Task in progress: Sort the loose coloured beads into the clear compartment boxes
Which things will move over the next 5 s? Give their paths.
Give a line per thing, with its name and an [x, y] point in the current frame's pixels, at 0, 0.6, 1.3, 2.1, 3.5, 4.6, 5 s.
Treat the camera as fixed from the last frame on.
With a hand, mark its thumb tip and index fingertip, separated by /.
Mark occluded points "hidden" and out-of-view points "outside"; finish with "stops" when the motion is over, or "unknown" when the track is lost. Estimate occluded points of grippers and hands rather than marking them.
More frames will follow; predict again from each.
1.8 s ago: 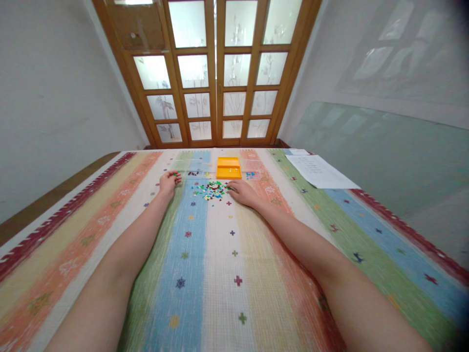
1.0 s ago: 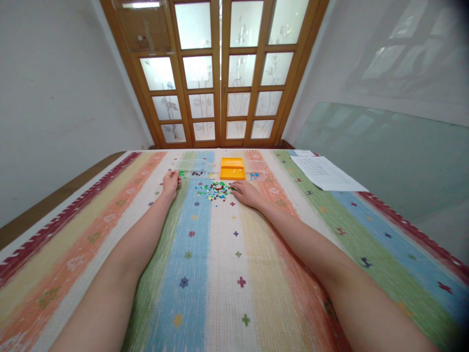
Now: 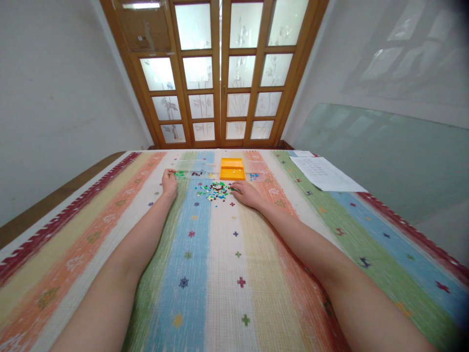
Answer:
left hand: [177, 172]/[176, 173] [179, 177]/[179, 174] [183, 178]/[183, 172] [193, 189]/[196, 188] [201, 190]/[202, 187] stops
right hand: [233, 192]/[229, 189] [232, 192]/[229, 189] [226, 199]/[222, 199] [223, 203]/[218, 205] [226, 196]/[221, 196] [235, 189]/[233, 192] [234, 192]/[230, 194]

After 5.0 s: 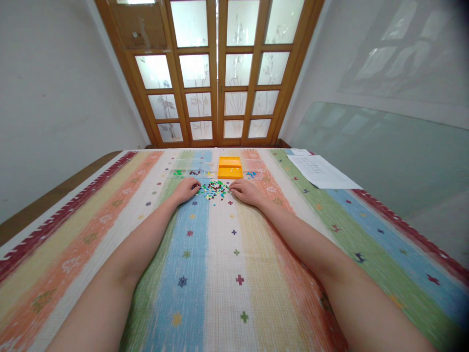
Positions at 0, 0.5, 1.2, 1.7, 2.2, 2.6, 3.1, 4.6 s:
small dark bead: hidden hidden hidden [206, 197] [207, 194] [205, 175] [207, 172] hidden
left hand: [200, 188]/[201, 189] [200, 189]/[201, 189] [207, 195]/[207, 196] [205, 200]/[208, 199] [208, 195]/[207, 196] [204, 179]/[205, 177] [207, 174]/[209, 172] [202, 186]/[205, 187]
right hand: [232, 191]/[228, 192] [224, 199]/[217, 196] [223, 198]/[216, 198] [224, 198]/[218, 197] [224, 198]/[218, 197] [223, 199]/[218, 198] [224, 198]/[219, 198] [212, 191]/[210, 192]

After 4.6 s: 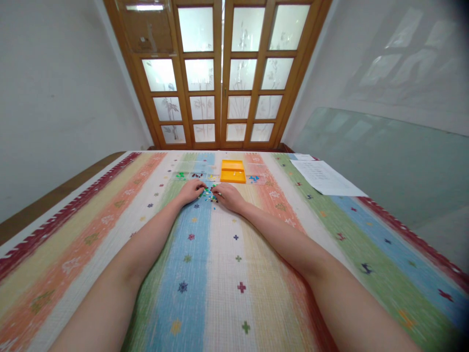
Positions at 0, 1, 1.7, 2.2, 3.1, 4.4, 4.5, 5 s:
small blue bead: [213, 191] [242, 173] hidden hidden hidden hidden hidden hidden
left hand: [204, 189]/[207, 190] [204, 190]/[207, 190] [202, 190]/[204, 190] [202, 191]/[204, 192] [207, 191]/[207, 190] [207, 193]/[207, 193] [208, 191]/[208, 192] [213, 193]/[213, 193]
right hand: [214, 195]/[212, 195] [241, 171]/[237, 168] [239, 178]/[236, 173] [230, 183]/[226, 180] [223, 190]/[219, 188] [221, 193]/[218, 193] stops

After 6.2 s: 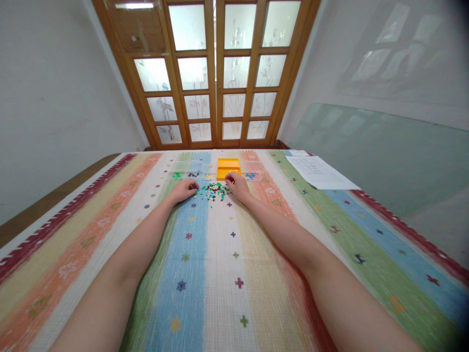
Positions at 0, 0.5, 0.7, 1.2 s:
left hand: [195, 191]/[198, 190] [198, 191]/[199, 191] [200, 191]/[201, 191] [210, 187]/[210, 188]
right hand: [228, 181]/[225, 181] [231, 178]/[229, 170] [229, 180]/[225, 175] [217, 190]/[216, 188]

